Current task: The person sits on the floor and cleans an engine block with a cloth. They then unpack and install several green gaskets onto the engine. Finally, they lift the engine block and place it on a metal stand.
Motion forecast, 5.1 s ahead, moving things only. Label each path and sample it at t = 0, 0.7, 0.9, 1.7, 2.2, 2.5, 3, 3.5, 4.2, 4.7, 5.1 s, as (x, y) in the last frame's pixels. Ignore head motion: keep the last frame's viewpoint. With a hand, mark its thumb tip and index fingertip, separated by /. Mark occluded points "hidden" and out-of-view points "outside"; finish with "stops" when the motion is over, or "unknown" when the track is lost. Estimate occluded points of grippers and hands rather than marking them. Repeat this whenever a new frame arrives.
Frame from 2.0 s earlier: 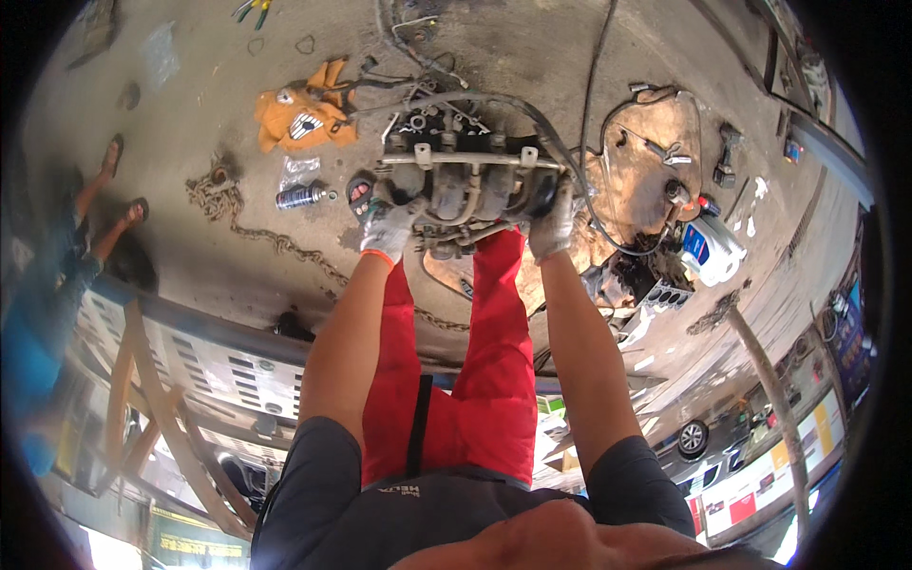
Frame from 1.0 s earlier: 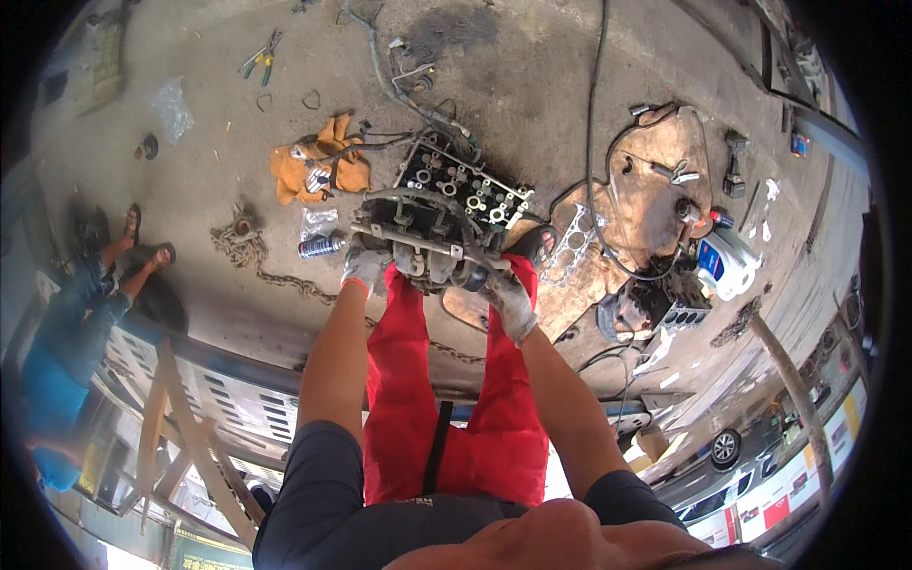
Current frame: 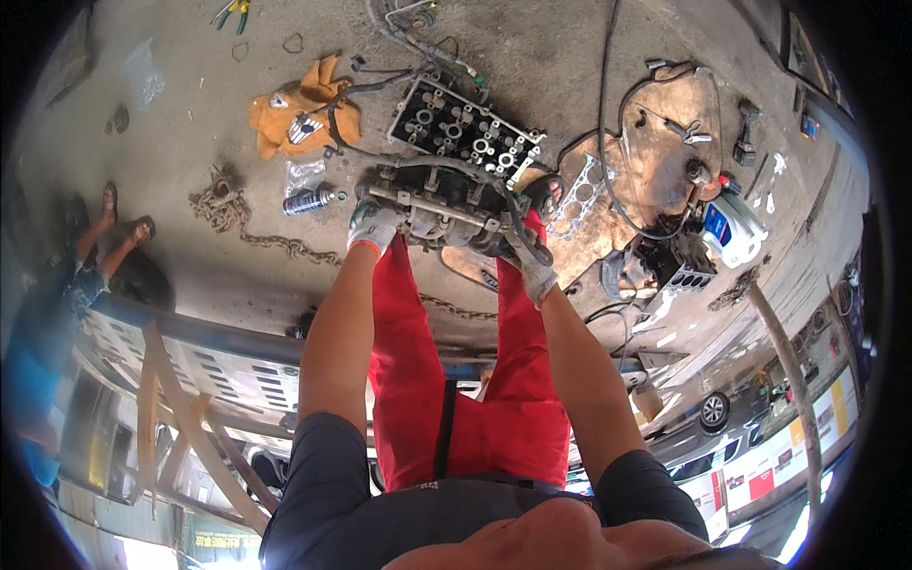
engine intake manifold with fuel rail: (439, 208) (439, 206) (440, 204) (440, 172) stops
left hand: (390, 215)/(391, 211) (404, 207)/(392, 206) (405, 212)/(393, 214) (359, 275)/(348, 253) (221, 302)/(218, 290) (319, 351)/(288, 318) (502, 320)/(474, 298) (458, 215)/(442, 195) outside unknown
right hand: (509, 232)/(508, 226) (507, 230)/(507, 220) (513, 226)/(513, 218) (578, 309)/(578, 301) (558, 373)/(549, 370) (611, 355)/(608, 355) (621, 384)/(618, 385) (654, 353)/(647, 349) (709, 340)/(695, 333) (721, 298)/(706, 295) (726, 300)/(718, 293)

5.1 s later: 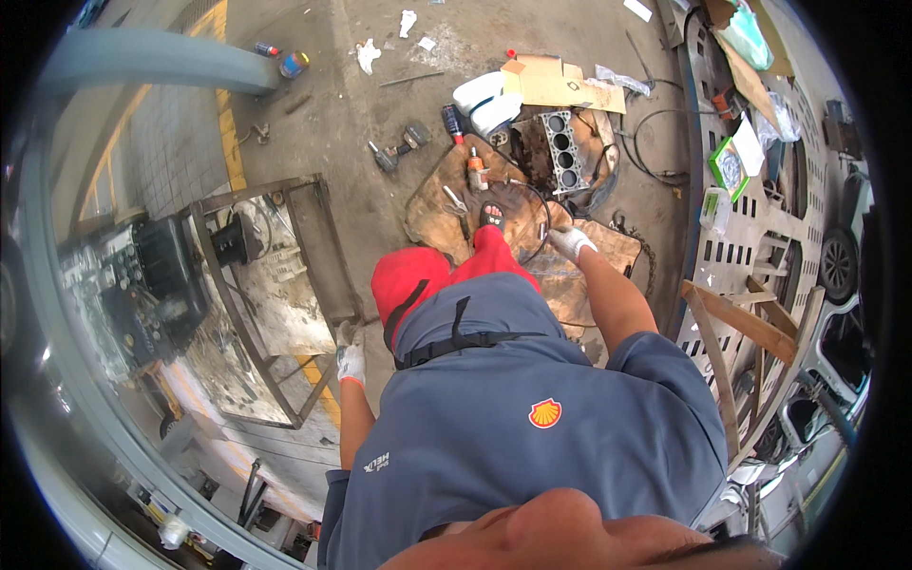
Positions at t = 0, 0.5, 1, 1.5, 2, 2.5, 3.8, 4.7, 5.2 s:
left hand: (359, 332)/(345, 327) (337, 276)/(332, 271) (305, 185)/(307, 185) (264, 164)/(268, 169) (280, 9)/(275, 10) outside outside outside outside
right hand: (546, 230)/(546, 237) (551, 229)/(550, 235) (485, 182)/(483, 187) (454, 113)/(455, 119) outside (481, 3)/(480, 11) outside outside outside

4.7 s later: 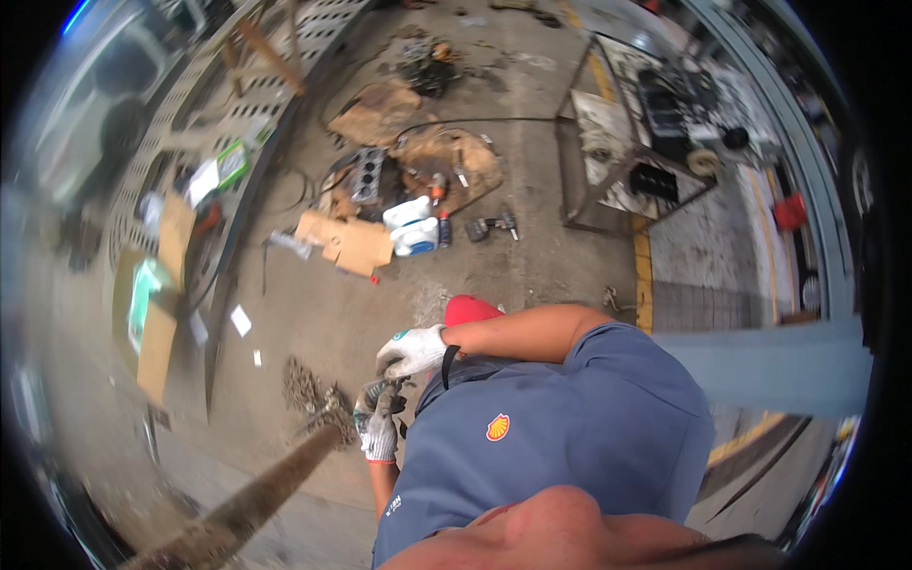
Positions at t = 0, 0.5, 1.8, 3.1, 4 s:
small clear packet of metal bolts: (385, 386) (434, 301) (479, 151) (508, 97) (505, 88)
left hand: (388, 388)/(389, 382) (445, 286)/(447, 300) (490, 133)/(488, 138) (519, 77)/(518, 83) (512, 64)/(512, 71)
right hand: (392, 378)/(384, 374) (463, 284)/(466, 290) (500, 128)/(501, 131) (527, 71)/(526, 78) (519, 64)/(514, 67)

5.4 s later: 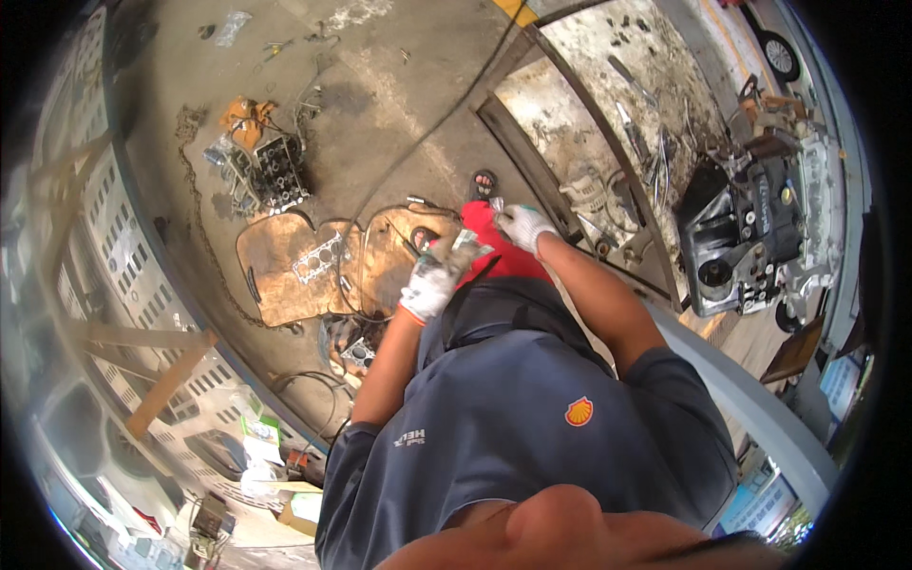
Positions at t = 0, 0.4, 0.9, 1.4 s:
small clear packet of metal bolts: (465, 247) (408, 227) (454, 223) (604, 183)
left hand: (469, 254)/(471, 252) (410, 237)/(416, 236) (460, 237)/(462, 231) (588, 197)/(595, 192)
right hand: (494, 217)/(502, 223) (502, 221)/(500, 217) (484, 236)/(483, 221) (632, 194)/(632, 184)

